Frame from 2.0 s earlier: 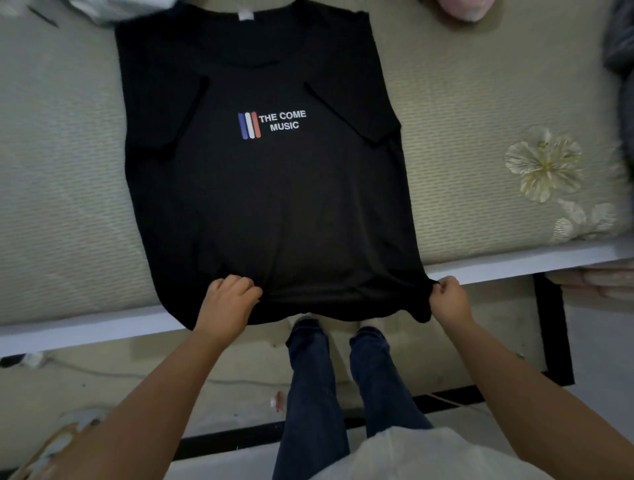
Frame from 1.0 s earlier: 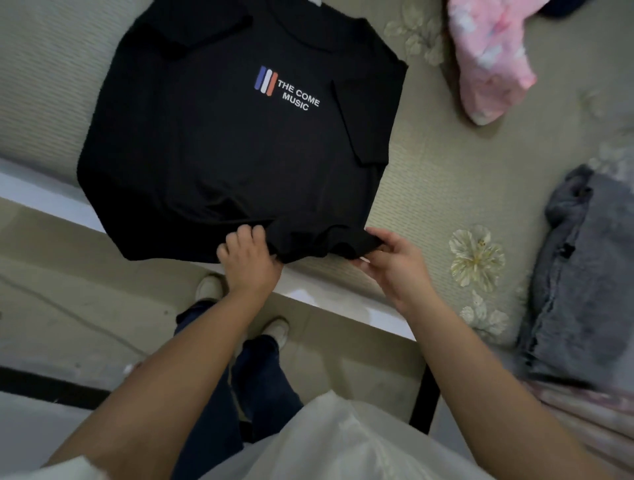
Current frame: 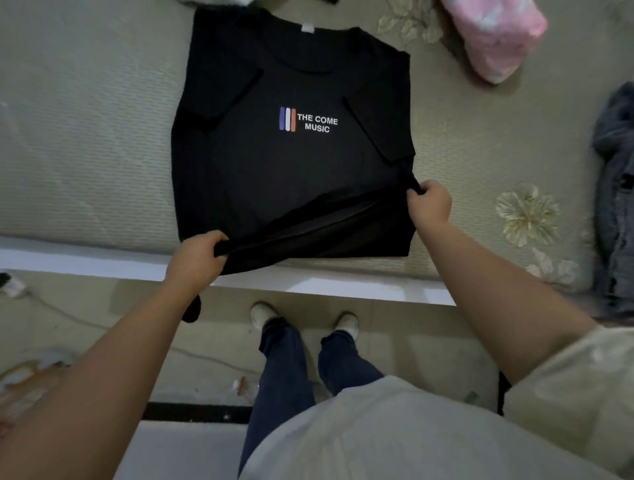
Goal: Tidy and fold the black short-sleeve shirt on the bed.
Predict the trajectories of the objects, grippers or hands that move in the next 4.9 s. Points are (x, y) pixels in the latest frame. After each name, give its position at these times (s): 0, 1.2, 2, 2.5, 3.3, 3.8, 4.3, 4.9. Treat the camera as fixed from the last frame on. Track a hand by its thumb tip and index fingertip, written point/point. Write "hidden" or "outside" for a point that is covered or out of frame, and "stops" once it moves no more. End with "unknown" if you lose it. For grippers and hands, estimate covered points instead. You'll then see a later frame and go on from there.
black short-sleeve T-shirt: (292, 148) (311, 115) (307, 104) (297, 108) (309, 142) (338, 172) (325, 132) (255, 128)
left hand: (220, 252)/(225, 240) outside (169, 122)/(169, 134) (155, 136)/(154, 150) (271, 150)/(276, 131) (402, 120)/(428, 116) (386, 68)/(392, 73) (174, 63)/(190, 66)
right hand: (413, 190)/(412, 194) (421, 52)/(423, 69) (350, 156)/(362, 141) (409, 172)/(417, 180) (401, 177)/(420, 183) (405, 183)/(403, 188) (401, 167)/(401, 171) (195, 231)/(199, 207)

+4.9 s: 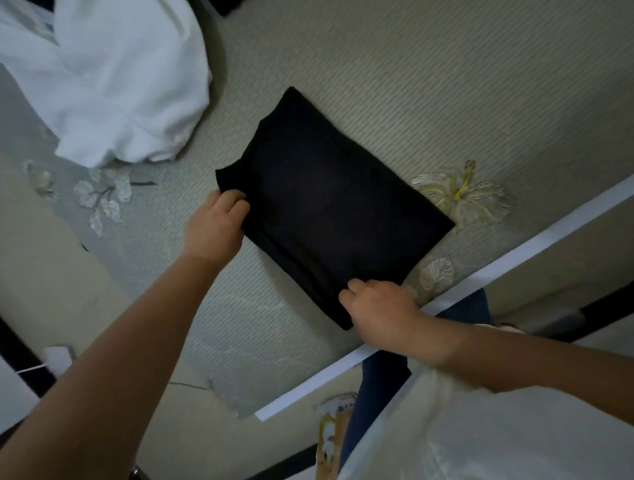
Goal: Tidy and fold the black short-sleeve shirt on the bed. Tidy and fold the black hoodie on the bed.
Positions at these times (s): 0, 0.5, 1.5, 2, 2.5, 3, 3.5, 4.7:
black short-sleeve T-shirt: (327, 203) (326, 197) (456, 206) outside hidden hidden hidden hidden
left hand: (228, 228)/(239, 217) (259, 258)/(275, 232) (389, 228)/(411, 199) outside unknown
right hand: (383, 344)/(369, 326) (309, 331)/(321, 291) outside/(619, 203) unknown

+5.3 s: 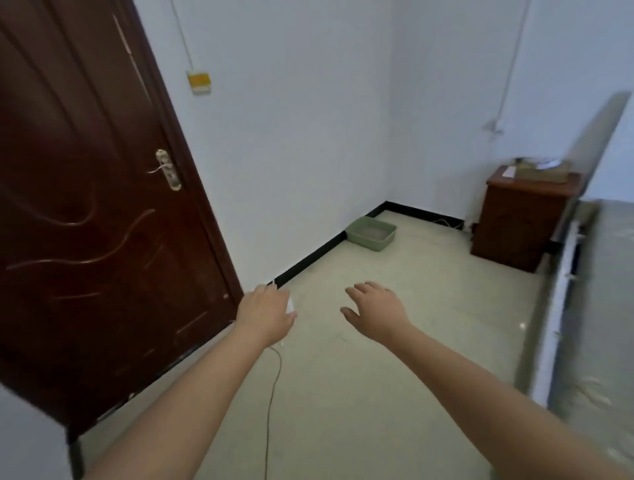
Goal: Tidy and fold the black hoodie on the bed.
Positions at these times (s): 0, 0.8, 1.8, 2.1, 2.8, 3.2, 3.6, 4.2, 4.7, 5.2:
left hand: (295, 308)/(283, 294) (514, 230)/(505, 220) outside outside outside outside outside outside outside outside
right hand: (340, 305)/(346, 287) (544, 242)/(559, 236) outside outside outside outside outside outside outside outside

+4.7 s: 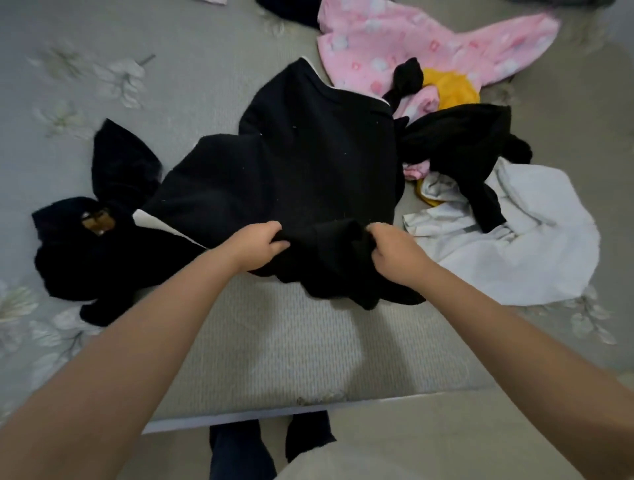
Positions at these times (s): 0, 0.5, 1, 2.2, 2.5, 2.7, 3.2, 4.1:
black hoodie with cream hood: (302, 183) (297, 177) (346, 198) (335, 229) (335, 231) (330, 232) (328, 214) (334, 214)
left hand: (290, 240)/(282, 243) (250, 263)/(247, 258) (320, 209)/(318, 206) (244, 374)/(263, 338) (261, 335)/(264, 329) (248, 320)/(249, 318) (238, 302)/(243, 298) (271, 250)/(267, 263)
right hand: (373, 243)/(366, 230) (332, 237)/(334, 234) (446, 270)/(467, 285) (379, 300)/(350, 285) (364, 318)/(338, 328) (369, 349)/(336, 350) (317, 226)/(323, 237) (406, 249)/(407, 251)

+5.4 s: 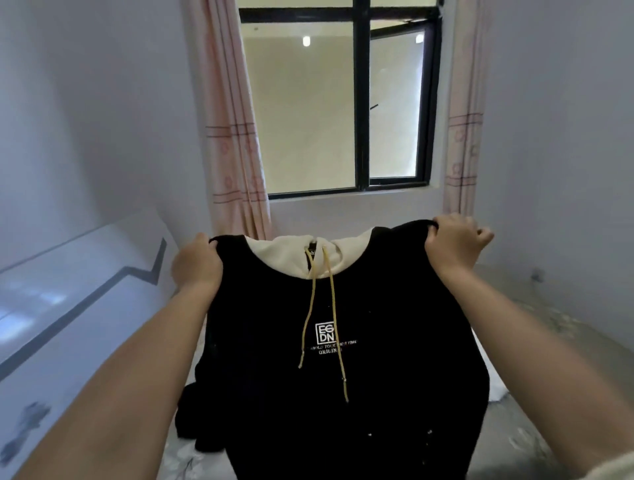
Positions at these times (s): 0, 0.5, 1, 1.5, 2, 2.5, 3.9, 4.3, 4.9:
black hoodie with cream hood: (342, 371) (298, 423) (280, 381) (279, 421) (276, 418) (279, 379) (261, 380) (283, 404) (274, 394)
left hand: (206, 239)/(203, 250) (168, 300)/(164, 307) (201, 309)/(195, 312) (231, 373)/(223, 378) (258, 373)/(252, 383) (246, 330)/(242, 328) (224, 397)/(224, 392) (248, 386)/(249, 373) (202, 372)/(203, 366)
right hand: (439, 224)/(438, 224) (387, 272)/(388, 269) (346, 293)/(345, 290) (336, 373)/(330, 374) (294, 368)/(298, 368) (288, 316)/(294, 315) (272, 403)/(270, 399) (303, 411)/(313, 410) (313, 362)/(316, 354)

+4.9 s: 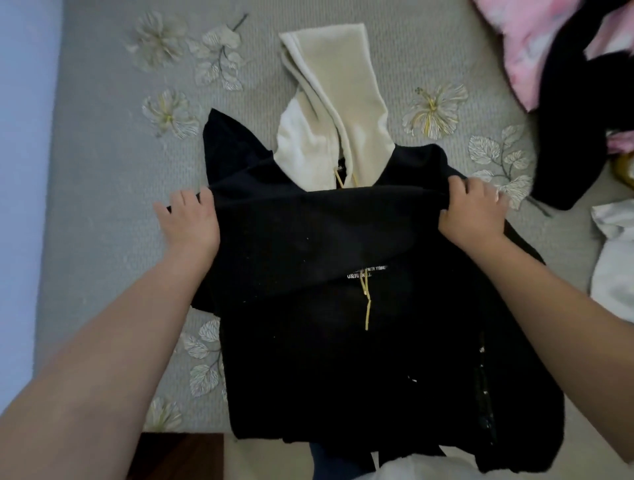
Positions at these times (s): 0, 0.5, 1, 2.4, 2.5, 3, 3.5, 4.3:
black hoodie with cream hood: (357, 282) (361, 288) (373, 282) (340, 287) (343, 284) (345, 283) (353, 277) (343, 247)
left hand: (193, 220)/(193, 198) (290, 278)/(281, 240) (382, 309)/(373, 269) (300, 266)/(307, 270) (272, 260)/(280, 262) (239, 228)/(234, 206) (285, 254)/(270, 233) (280, 187)/(262, 175)
right hand: (447, 209)/(455, 184) (396, 283)/(397, 256) (474, 409)/(514, 397) (443, 246)/(434, 235) (448, 221)/(451, 213) (452, 191)/(462, 178) (403, 244)/(417, 206) (337, 66)/(367, 25)

